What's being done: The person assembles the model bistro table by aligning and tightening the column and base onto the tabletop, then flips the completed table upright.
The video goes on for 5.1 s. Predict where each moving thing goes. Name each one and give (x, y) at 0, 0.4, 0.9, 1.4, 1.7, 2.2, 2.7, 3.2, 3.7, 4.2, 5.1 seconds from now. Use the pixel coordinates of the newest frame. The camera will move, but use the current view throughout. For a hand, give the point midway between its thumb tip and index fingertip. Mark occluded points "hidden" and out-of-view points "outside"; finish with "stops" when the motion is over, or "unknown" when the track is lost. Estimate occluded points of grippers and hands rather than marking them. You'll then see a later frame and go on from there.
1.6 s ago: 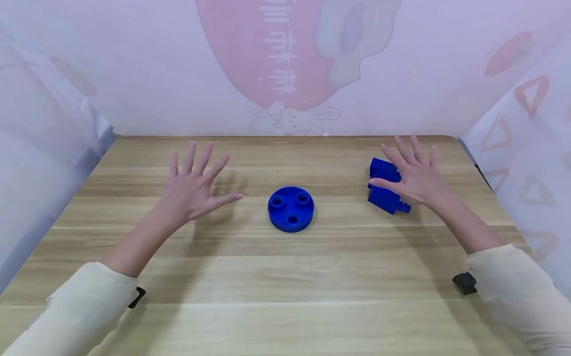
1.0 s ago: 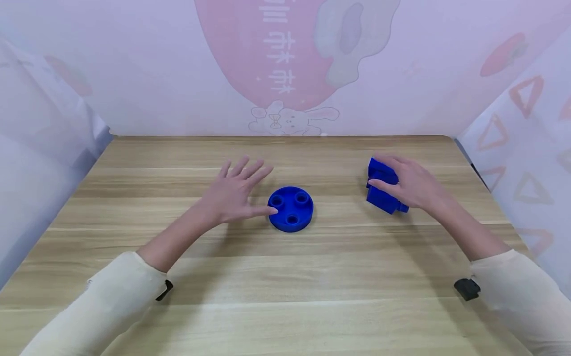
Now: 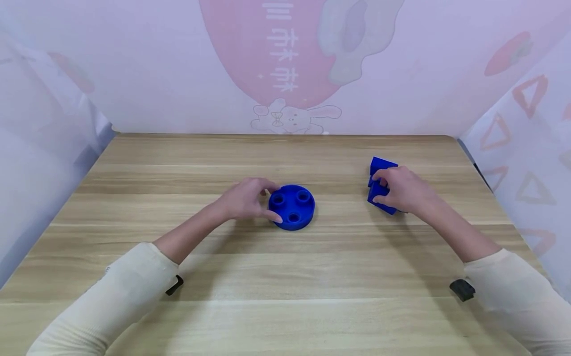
blue square leg with threaded tip: (385, 201) (375, 196) (345, 193) (320, 194) (312, 193) (304, 192) (293, 197) (293, 197) (295, 202) (297, 203) (300, 206)
right hand: (363, 190) (355, 188) (331, 185) (308, 187) (300, 186) (296, 184) (285, 191) (284, 192) (284, 199) (285, 200) (286, 211)

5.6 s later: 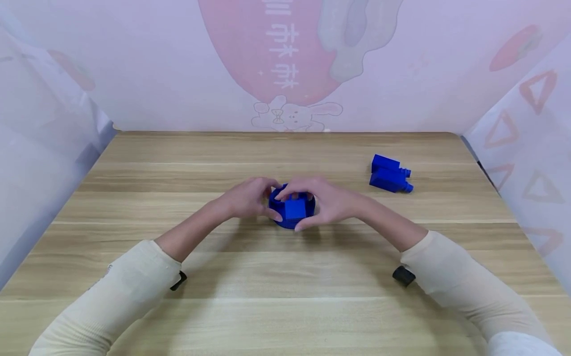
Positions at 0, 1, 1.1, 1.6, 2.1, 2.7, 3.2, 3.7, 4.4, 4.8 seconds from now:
right hand: (276, 214) (273, 209) (272, 208) (277, 201) (281, 200) (276, 197) (286, 203) (283, 202) (284, 205) (286, 207)

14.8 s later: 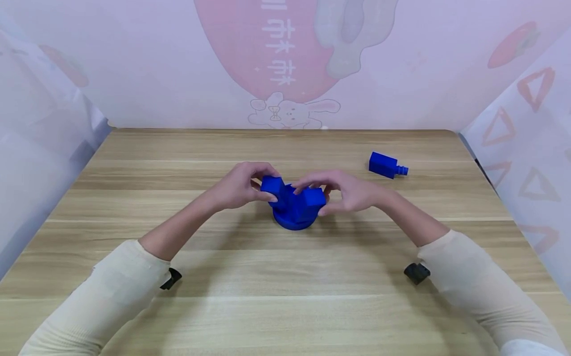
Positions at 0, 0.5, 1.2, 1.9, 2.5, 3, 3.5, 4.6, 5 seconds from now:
blue square leg with threaded tip: (310, 203) (309, 203) (306, 208) (301, 206) (295, 204) (297, 204) (304, 200) (309, 202) (309, 204)
right hand: (292, 200) (295, 204) (286, 213) (290, 207) (284, 206) (285, 203) (293, 204) (299, 205) (293, 204)

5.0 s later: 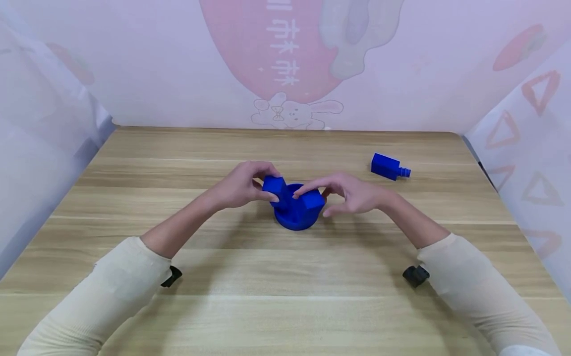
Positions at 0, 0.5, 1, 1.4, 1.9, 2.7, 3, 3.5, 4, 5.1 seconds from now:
blue square leg with threaded tip: (277, 191) (277, 190) (277, 191) (277, 190) (277, 191) (277, 190) (277, 190) (277, 191) (277, 191) (271, 177)
left hand: (269, 191) (270, 190) (270, 191) (270, 191) (270, 191) (269, 190) (269, 190) (269, 192) (270, 190) (301, 211)
right hand: (295, 204) (297, 206) (294, 212) (290, 214) (295, 213) (298, 212) (298, 212) (298, 212) (297, 211) (356, 162)

